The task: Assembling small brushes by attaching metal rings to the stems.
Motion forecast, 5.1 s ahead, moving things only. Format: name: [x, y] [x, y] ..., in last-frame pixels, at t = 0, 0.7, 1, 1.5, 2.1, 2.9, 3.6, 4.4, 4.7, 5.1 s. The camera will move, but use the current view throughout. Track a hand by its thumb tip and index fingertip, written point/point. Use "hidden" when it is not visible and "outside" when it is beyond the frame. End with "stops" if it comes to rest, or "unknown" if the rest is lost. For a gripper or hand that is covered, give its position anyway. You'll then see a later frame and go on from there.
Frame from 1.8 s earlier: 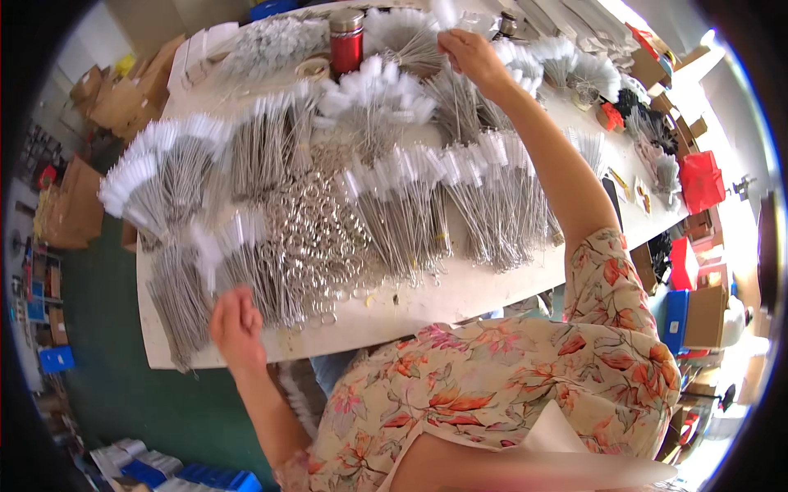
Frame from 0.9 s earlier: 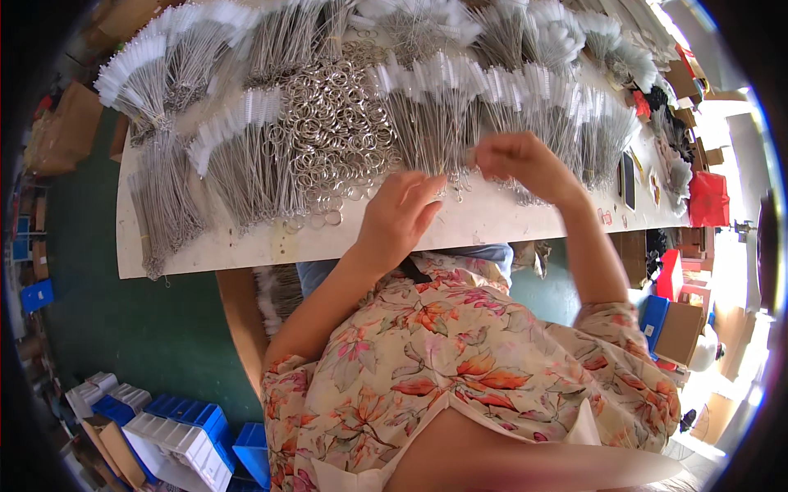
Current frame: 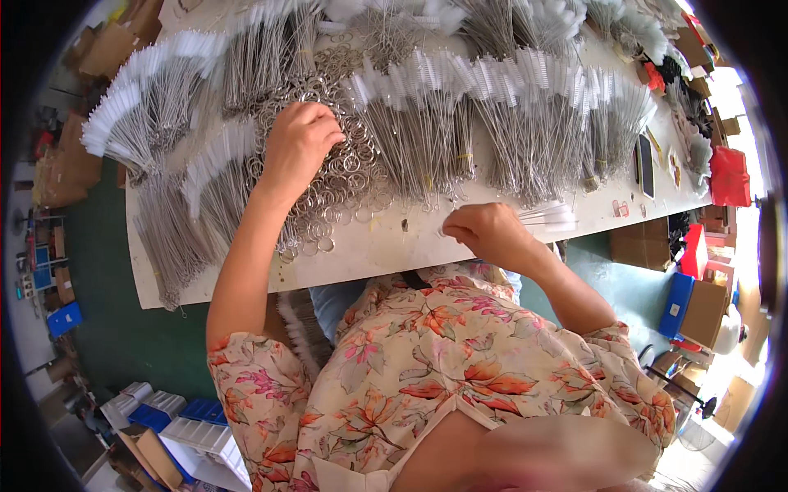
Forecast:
first bunch of small white wire brushes: [529, 219] [482, 160] [473, 157] [342, 194] [348, 226] [388, 222] [445, 194] [435, 233] stops
metal split ring: hidden [343, 188] [333, 207] [318, 205] [330, 232] [334, 220] [345, 213] [367, 248] stops
left hand: [336, 135]/[335, 126] [333, 187]/[337, 161] [327, 224]/[326, 187] [313, 220]/[300, 185] [324, 235]/[314, 199] [327, 233]/[320, 195] [328, 214]/[336, 188] [155, 241]/[155, 246] [144, 239]/[147, 242] [155, 210]/[158, 200]
right hand: [452, 231]/[453, 227] [375, 216]/[360, 207] [367, 238]/[350, 231] [335, 206]/[324, 207] [347, 236]/[345, 232] [359, 228]/[356, 220] [367, 212]/[346, 202] [408, 201]/[402, 195] [427, 98]/[434, 95] [413, 65]/[418, 63]

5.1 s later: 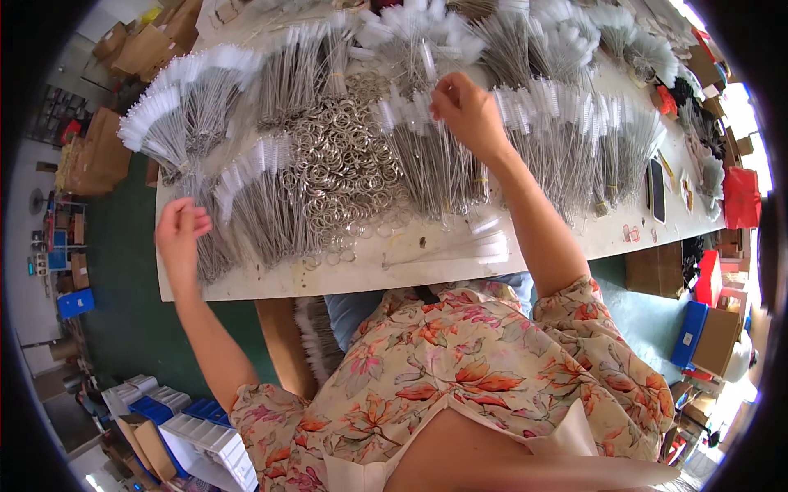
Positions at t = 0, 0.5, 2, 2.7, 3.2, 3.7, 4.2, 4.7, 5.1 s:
first bunch of small white wire brushes: [451, 252] [451, 252] [451, 252] [451, 252] [451, 252] [441, 252] [431, 253] [391, 244] [398, 244]
metal split ring: [385, 262] [385, 262] [385, 262] [385, 262] [385, 262] [384, 256] [382, 250] [382, 247] [381, 231]
second bunch of small white wire brushes: hidden [260, 179] [259, 163] [309, 239] [477, 181] [465, 274] [515, 257] [403, 263] [428, 265]
left hand: [190, 208]/[193, 200] [267, 202]/[260, 203] [260, 177]/[277, 174] [356, 167]/[352, 162] [408, 177]/[346, 90] [438, 268]/[427, 247] [381, 254]/[369, 259] [372, 245]/[386, 231] [378, 238]/[383, 208]
right hand: [437, 95]/[441, 92] [547, 109]/[550, 109] [658, 122]/[662, 127] [433, 159]/[415, 138] [426, 178]/[415, 181] [454, 259]/[450, 260] [451, 270]/[448, 265] [409, 261]/[406, 260] [409, 251]/[402, 256]

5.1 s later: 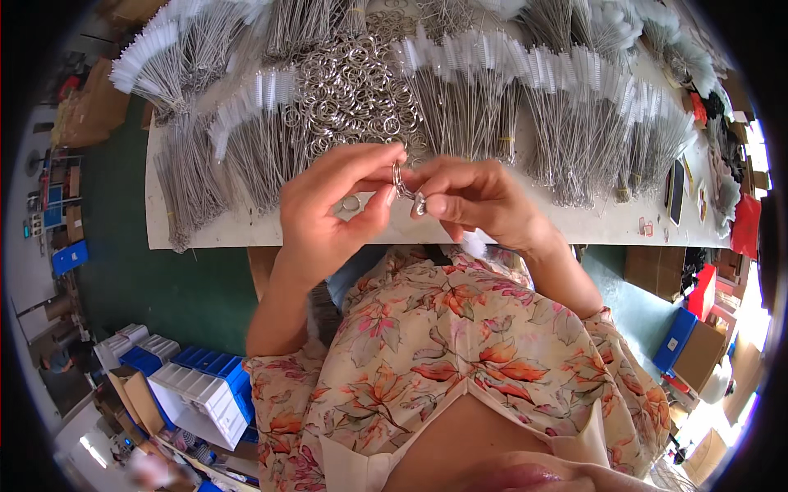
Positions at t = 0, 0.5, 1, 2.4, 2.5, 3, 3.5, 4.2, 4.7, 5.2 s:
first bunch of small white wire brushes: [409, 194] [409, 178] [434, 185] [441, 181] [442, 181] [448, 197] [431, 151] [372, 151] [395, 132] [397, 132]
metal split ring: [396, 177] [422, 167] [446, 151] [453, 153] [455, 154] [450, 166] [406, 104] [382, 73] [401, 59] [429, 27]
second bunch of small white wire brushes: [446, 223] [421, 165] [435, 147] [433, 155] [431, 155] [442, 168] [441, 150] [416, 144] [438, 129] [464, 138]
left hand: [389, 185]/[400, 150] [401, 165]/[406, 119] [413, 161]/[413, 110] [413, 153]/[406, 105] [412, 155]/[405, 106] [417, 151]/[415, 126] [377, 86]/[386, 73] [356, 46]/[370, 54] [370, 39]/[381, 42] [380, 120]/[401, 114]
right hand: [426, 204]/[416, 209] [438, 166]/[427, 164] [455, 161]/[441, 165] [455, 156]/[446, 146] [452, 159]/[444, 147] [454, 168]/[439, 164] [418, 108]/[406, 111] [398, 98]/[391, 95] [394, 102]/[408, 76] [418, 75]/[417, 78]

